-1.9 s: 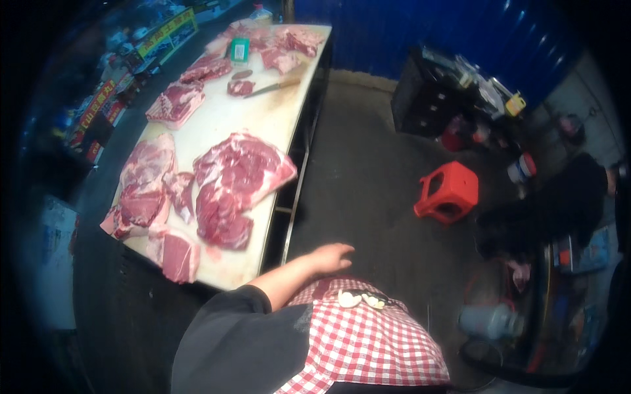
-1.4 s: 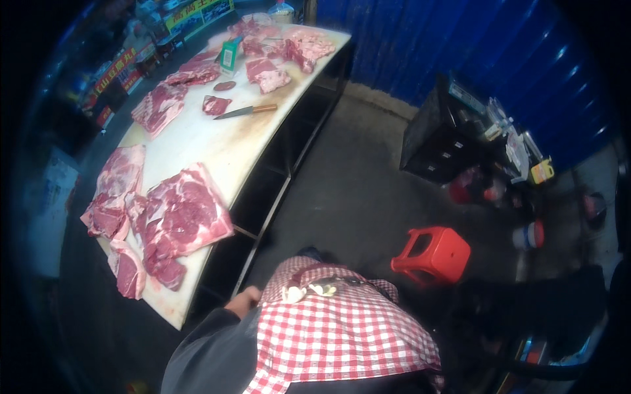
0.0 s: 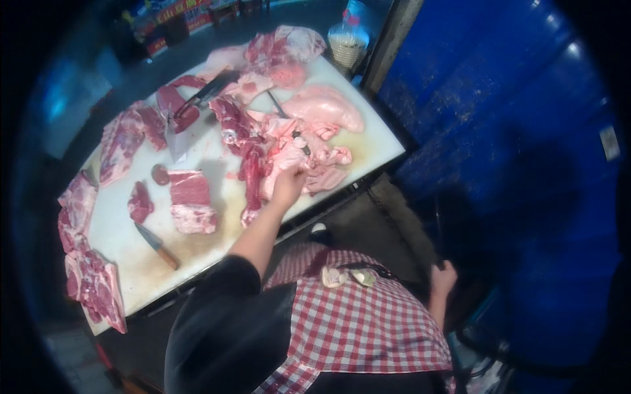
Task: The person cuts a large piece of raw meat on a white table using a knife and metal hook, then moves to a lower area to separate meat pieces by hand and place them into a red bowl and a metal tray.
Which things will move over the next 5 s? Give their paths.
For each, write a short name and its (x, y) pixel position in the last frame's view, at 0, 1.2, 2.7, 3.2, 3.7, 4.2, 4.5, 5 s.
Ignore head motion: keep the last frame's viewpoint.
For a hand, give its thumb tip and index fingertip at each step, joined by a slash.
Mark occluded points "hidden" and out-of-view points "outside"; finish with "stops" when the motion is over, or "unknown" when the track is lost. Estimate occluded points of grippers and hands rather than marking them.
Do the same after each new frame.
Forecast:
broad steel cleaver with black handle: (437, 241) (428, 157) (313, 92) (332, 95) (323, 154) (342, 73) (335, 105) (340, 94)
long honing steel rod: (283, 114) (281, 110) (288, 158) (298, 146) (293, 148) (295, 146) (296, 153) (312, 149)
left hand: (305, 175)/(304, 173) (292, 139)/(286, 143) (257, 222)/(254, 222) (262, 208)/(256, 212) (263, 212)/(261, 212) (262, 212)/(257, 212) (264, 214)/(260, 216) (270, 211)/(268, 212)
right hand: (433, 263)/(439, 264) (442, 171)/(446, 172) (340, 109)/(337, 119) (345, 109)/(350, 119) (345, 126)/(348, 125) (347, 105)/(352, 112) (351, 107)/(357, 122) (354, 114)/(359, 125)

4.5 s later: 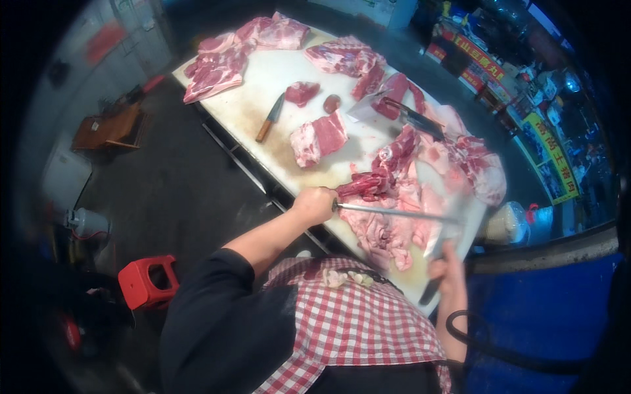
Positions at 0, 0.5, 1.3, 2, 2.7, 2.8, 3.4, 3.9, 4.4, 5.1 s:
broad steel cleaver with black handle: (446, 231) (457, 233) (406, 250) (401, 243) (483, 222) (478, 232) (479, 233) (445, 231) (409, 245) (400, 247)
long honing steel rod: (392, 212) (400, 224) (390, 202) (387, 191) (400, 210) (400, 215) (402, 217) (403, 195) (397, 203) (387, 195)
left hand: (331, 205)/(328, 202) (336, 209)/(334, 208) (329, 210)/(328, 206) (326, 200)/(325, 198) (335, 205)/(333, 201) (336, 207)/(335, 204) (333, 209)/(334, 206) (342, 202)/(341, 199) (333, 204)/(331, 200) (329, 203)/(328, 202)
right hand: (449, 245)/(438, 257) (444, 252)/(436, 262) (424, 258)/(422, 267) (421, 260)/(417, 264) (457, 248)/(447, 256) (451, 253)/(445, 258) (452, 256)/(449, 257) (441, 264)/(436, 274) (428, 258)/(426, 265) (422, 262)/(420, 270)

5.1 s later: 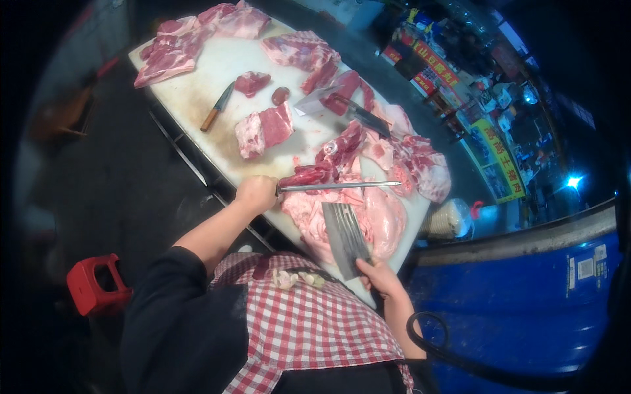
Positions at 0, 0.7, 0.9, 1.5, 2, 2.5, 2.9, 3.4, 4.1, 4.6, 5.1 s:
broad steel cleaver with black handle: (346, 238) (406, 215) (344, 236) (403, 249) (324, 175) (159, 242) (135, 226) (105, 223) (87, 330) (72, 360) hidden
long honing steel rod: (333, 186) (335, 190) (342, 186) (284, 157) (278, 165) hidden hidden hidden hidden hidden hidden
left hand: (274, 194)/(272, 193) (277, 191)/(275, 188) (273, 188)/(269, 186) (262, 186)/(256, 182) (184, 269)/(181, 265) (261, 354)/(264, 355) (237, 343)/(241, 342) (200, 331)/(206, 330) (162, 348)/(167, 346) outside (125, 392)/(129, 391)
right hand: (369, 253)/(368, 261) (393, 240)/(388, 250) (372, 248)/(376, 257) (392, 263)/(385, 269) (323, 199)/(325, 201) (186, 235)/(185, 230) (146, 218)/(146, 207) (110, 210)/(111, 207) (81, 318)/(81, 316) (67, 349)/(66, 348) unknown

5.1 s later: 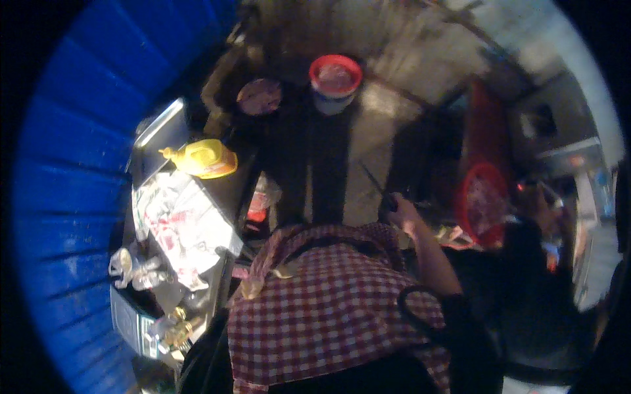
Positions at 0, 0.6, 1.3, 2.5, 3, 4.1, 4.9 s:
broad steel cleaver with black handle: (376, 184) (418, 106) hidden hidden (350, 55) (363, 64) (359, 64)
left hand: (260, 269)/(259, 267) (287, 154)/(287, 153) (317, 137)/(320, 140) (300, 128)/(299, 128) (285, 121)/(284, 120) (320, 78)/(321, 73) (310, 53)/(312, 51)
right hand: (387, 212)/(389, 196) (428, 132)/(429, 119) (476, 115)/(486, 116) (443, 64)/(447, 56) (357, 73)/(361, 65) (358, 66)/(361, 59) (356, 64)/(355, 59)

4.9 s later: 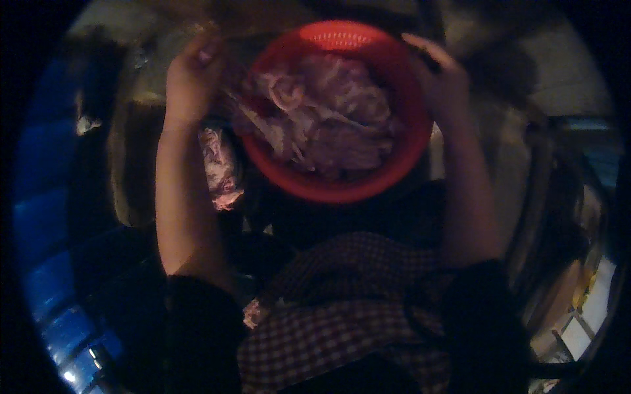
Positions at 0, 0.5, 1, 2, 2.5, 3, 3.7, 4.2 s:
broad steel cleaver with black handle: (426, 57) (420, 54) (411, 45) (412, 49) (403, 50) (406, 54) (355, 63) (328, 71)
red plastic colander of offal: (333, 111) (333, 110) (328, 104) (326, 105) (328, 105) (327, 107) (339, 104) (342, 99)
pale pink piece of intestine: (242, 106) hidden hidden (231, 104) (225, 104) (186, 94) (258, 176) hidden
left hand: (219, 57)/(225, 43) (341, 148)/(357, 129) (337, 121)/(348, 109) (192, 108)/(193, 94) (191, 106)/(191, 92) (162, 105)/(158, 73) (225, 172)/(226, 150) (228, 201)/(223, 197)
right hand: (413, 55)/(406, 35) (402, 50)/(397, 32) (397, 44)/(389, 28) (404, 49)/(394, 32) (397, 50)/(387, 33) (398, 54)/(389, 37) (405, 63)/(397, 47) (383, 123)/(376, 105)

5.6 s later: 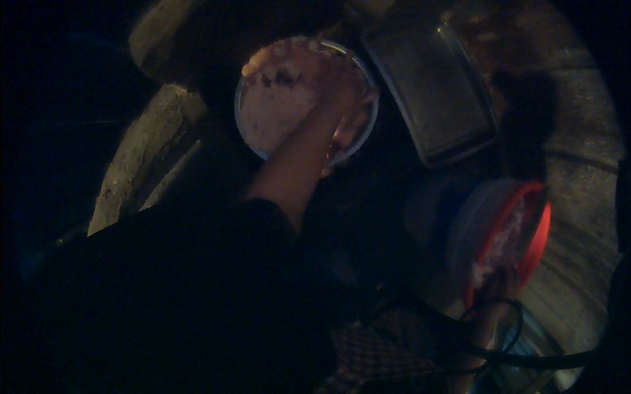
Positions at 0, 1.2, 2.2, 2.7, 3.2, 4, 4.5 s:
long strand of intestine: hidden hidden outside (490, 101) (488, 142) (526, 181) (428, 167)
left hand: (368, 83)/(357, 60) (280, 69)/(274, 63) outside (435, 115)/(439, 105) (506, 126)/(508, 124) (528, 187)/(546, 169) (527, 203)/(549, 188)
right hand: (497, 278)/(502, 269) (497, 276)/(501, 267) (496, 234)/(506, 217) (484, 105)/(474, 80) (468, 162)/(464, 145) (520, 174)/(519, 150) (523, 168)/(519, 147)

